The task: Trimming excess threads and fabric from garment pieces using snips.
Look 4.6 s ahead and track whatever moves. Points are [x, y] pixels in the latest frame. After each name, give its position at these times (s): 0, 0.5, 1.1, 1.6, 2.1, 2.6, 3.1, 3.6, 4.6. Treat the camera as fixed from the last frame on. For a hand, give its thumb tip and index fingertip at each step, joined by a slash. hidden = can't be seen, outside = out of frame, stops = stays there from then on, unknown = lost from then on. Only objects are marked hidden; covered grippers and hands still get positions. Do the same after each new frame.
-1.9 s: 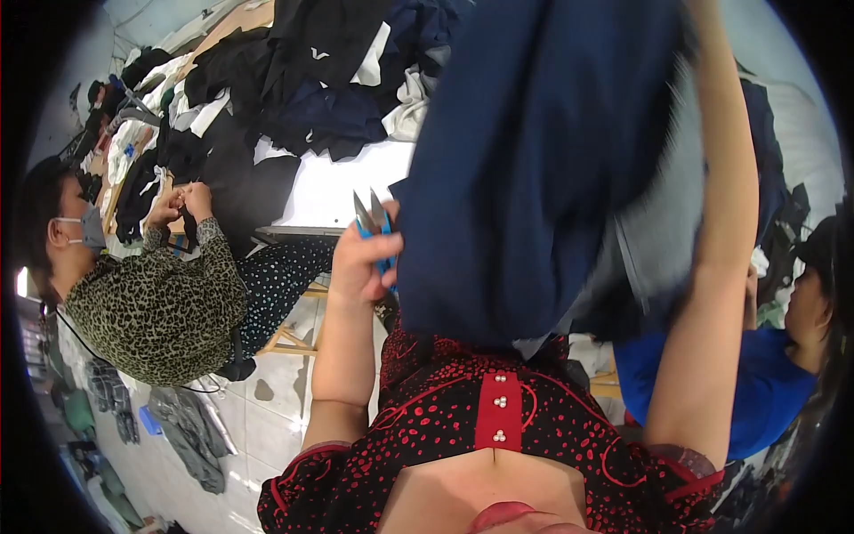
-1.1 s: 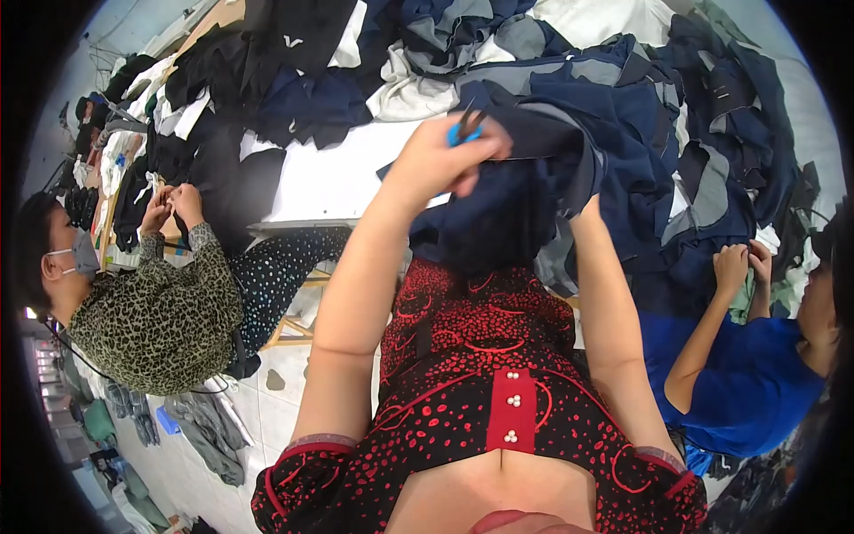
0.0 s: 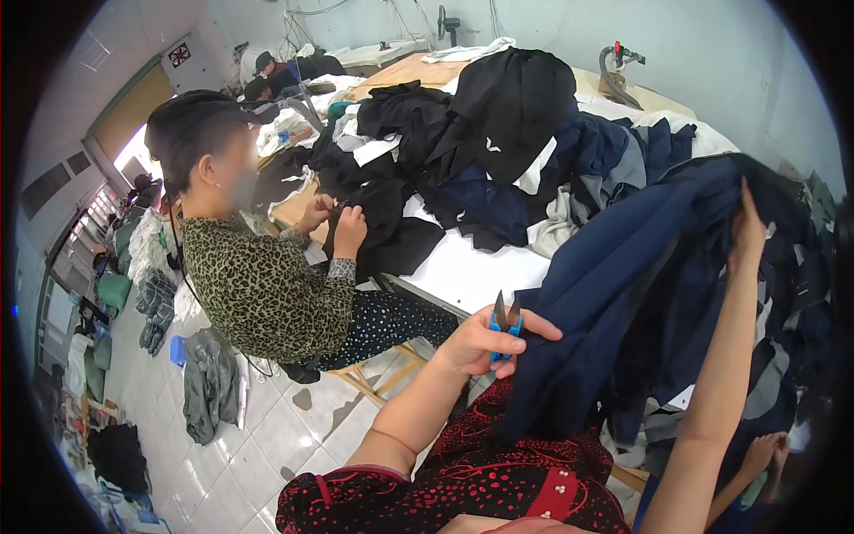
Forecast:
blue thread snips: [504, 327] [571, 340] [556, 341] [558, 312] [546, 322] [536, 355] [541, 362] [574, 402] [557, 355]
navy garment with grey lining: [627, 300] [644, 330] [632, 331] [635, 327] [619, 334] [625, 333] [618, 332] [622, 343] [607, 352]
left hand: [518, 347]/[545, 336] [593, 334]/[614, 323] [574, 352]/[583, 324] [579, 327]/[582, 303] [554, 325]/[560, 316] [551, 366]/[560, 347] [553, 374]/[564, 353] [583, 413]/[587, 390] [563, 371]/[566, 347]
right hand: [743, 181]/[740, 176] [585, 395]/[588, 362] [660, 328]/[632, 321] [662, 342]/[640, 336] [655, 376]/[671, 355] [603, 372]/[596, 366] [599, 364]/[596, 357] [609, 393]/[607, 397] [596, 398]/[592, 396]

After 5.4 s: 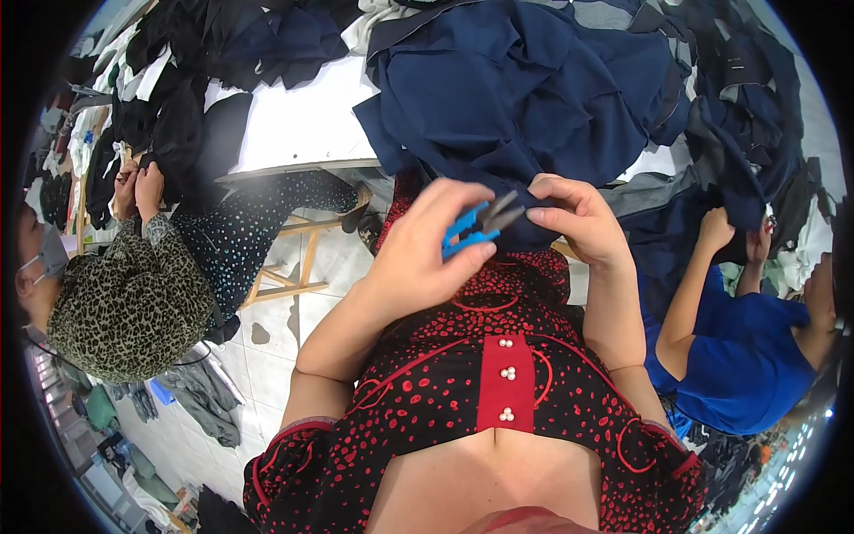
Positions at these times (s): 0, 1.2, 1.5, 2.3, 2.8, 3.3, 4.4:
blue thread snips: [479, 224] [491, 223] [493, 224] [494, 221] [500, 227] [504, 221] [495, 214]
left hand: [489, 247]/[487, 200] [503, 244]/[500, 204] [500, 244]/[497, 203] [501, 240]/[494, 200] [508, 248]/[502, 208] [511, 241]/[503, 198] [504, 231]/[496, 195]
right hand: [534, 219]/[524, 202] [534, 206]/[522, 194] [533, 208]/[524, 196] [540, 199]/[531, 182] [540, 209]/[533, 192] [540, 206]/[529, 189] [535, 201]/[528, 182]

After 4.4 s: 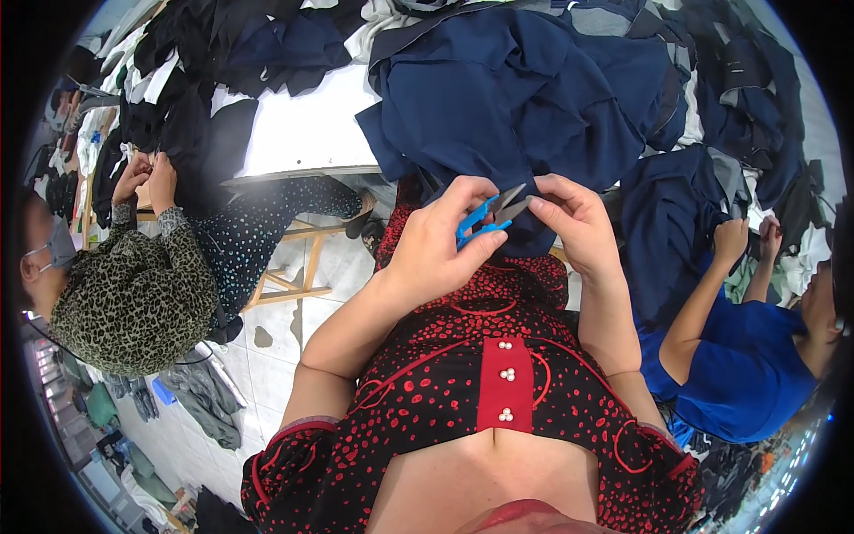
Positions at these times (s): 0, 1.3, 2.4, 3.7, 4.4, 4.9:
blue thread snips: [490, 216] [495, 218] [466, 186] [480, 180] [470, 176] [467, 159]
navy garment with grey lining: [498, 124] [497, 124] [497, 128] [515, 129] stops
left hand: [498, 233]/[491, 198] [499, 236]/[494, 199] [494, 220]/[492, 206] [513, 202]/[506, 194] [497, 200]/[485, 195] [490, 173]/[478, 148]
right hand: [530, 205]/[522, 186] [528, 211]/[518, 189] [537, 228]/[531, 215] [549, 211]/[531, 182] [528, 222]/[520, 214] [532, 205]/[525, 195]

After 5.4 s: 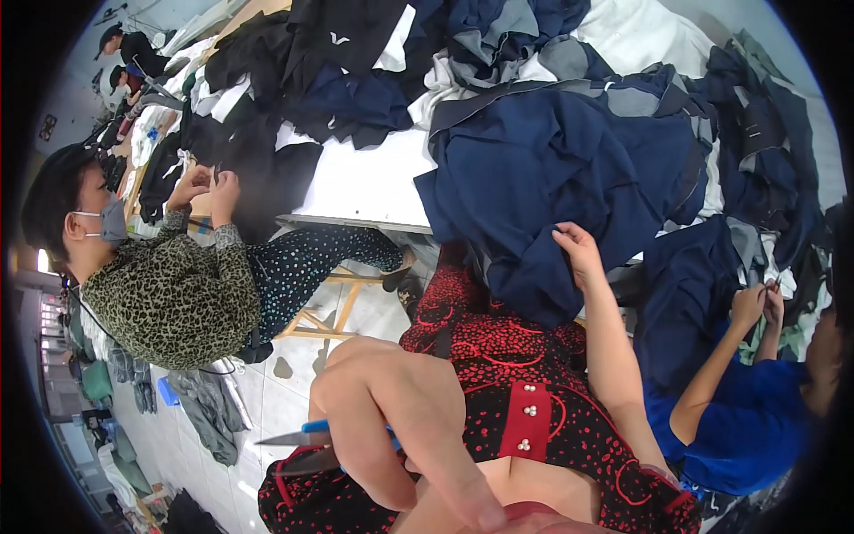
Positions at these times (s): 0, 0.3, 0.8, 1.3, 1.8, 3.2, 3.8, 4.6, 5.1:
blue thread snips: [320, 445] [315, 445] [413, 303] [387, 170] [386, 162] [513, 181] [461, 108] [528, 280] [434, 209]
navy garment with grey lining: [544, 194] [541, 186] [551, 181] [575, 188] [548, 173] [585, 190] stops
white garment piece: [438, 88] [438, 88] [438, 88] [438, 88] [438, 88] [471, 109] [499, 104] [471, 185] [527, 172]
left hand: [393, 492]/[400, 497] [383, 524]/[381, 512] [466, 331]/[482, 330] [398, 179]/[387, 164] [389, 168]/[377, 156] [531, 181]/[521, 178] [462, 116]/[467, 98] [528, 281]/[534, 270] [438, 217]/[426, 213]
right hand: [553, 235]/[551, 230] [552, 236]/[550, 232] [548, 238]/[546, 231] [541, 233]/[537, 229] [564, 181]/[562, 177] [549, 170]/[550, 167] [560, 118]/[551, 116] [555, 231]/[553, 217] [635, 183]/[636, 177]

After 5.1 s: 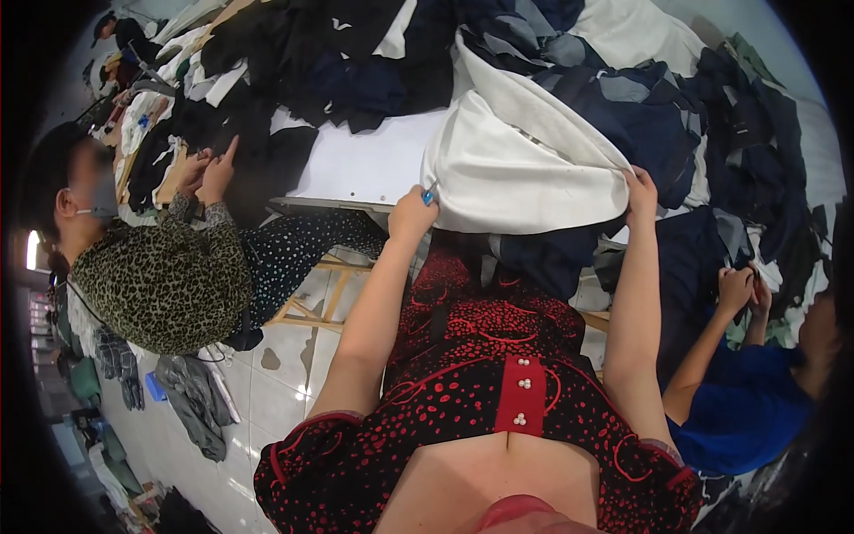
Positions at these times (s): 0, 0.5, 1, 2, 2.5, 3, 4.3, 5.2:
blue thread snips: [427, 195] [400, 222] [459, 278] [420, 230] [424, 218] [497, 276] [467, 283] [465, 281]
white garment piece: [518, 160] [515, 169] [576, 157] [528, 177] [521, 174] [523, 164] [523, 177] [564, 185]
left hand: [431, 203]/[419, 199] [418, 215]/[414, 212] [479, 283]/[477, 283] [447, 229]/[447, 214] [438, 213]/[434, 197] [501, 289]/[513, 273] [475, 264]/[487, 254] [457, 259]/[474, 253]
right hand: [622, 170]/[623, 166] [504, 270]/[482, 288] [641, 210]/[631, 197] [543, 226]/[531, 214] [543, 237]/[530, 223] [553, 220]/[542, 216] [504, 253]/[489, 250] [484, 227]/[452, 242]

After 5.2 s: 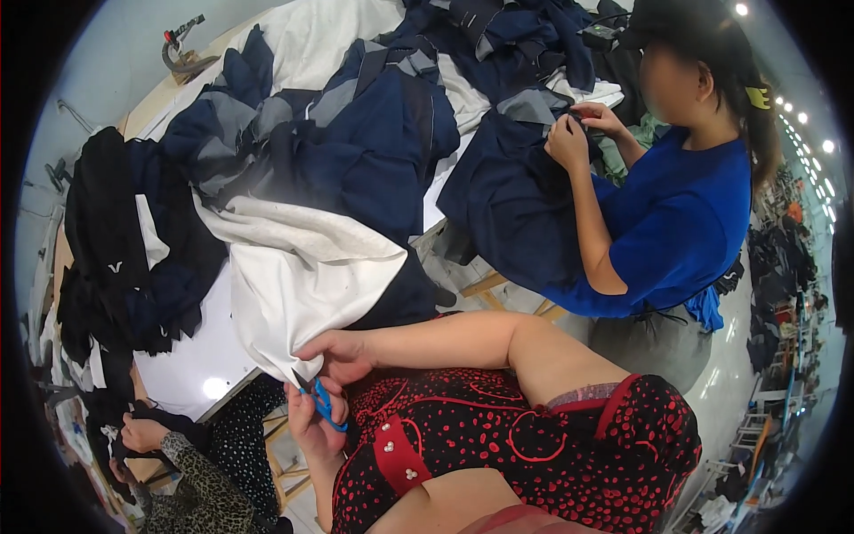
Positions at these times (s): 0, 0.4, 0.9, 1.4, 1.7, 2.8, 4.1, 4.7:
blue thread snips: [320, 399] [317, 402] [310, 401] [306, 409] [320, 409] [330, 413] [332, 408] [321, 420]
white garment piece: [307, 274] [309, 276] [314, 281] [320, 299] [312, 298] [289, 282] [290, 280] [299, 288]
left hand: [298, 392]/[309, 372] [298, 391]/[305, 373] [290, 394]/[302, 372] [287, 404]/[302, 382] [312, 403]/[309, 379] [318, 397]/[322, 385] [315, 396]/[322, 381] [304, 407]/[312, 395]
right hand: [296, 349]/[288, 380] [298, 355]/[290, 368] [302, 363]/[304, 372] [317, 377]/[310, 368] [314, 379]/[325, 404] [322, 359]/[313, 353] [314, 363]/[305, 354] [322, 376]/[310, 357]

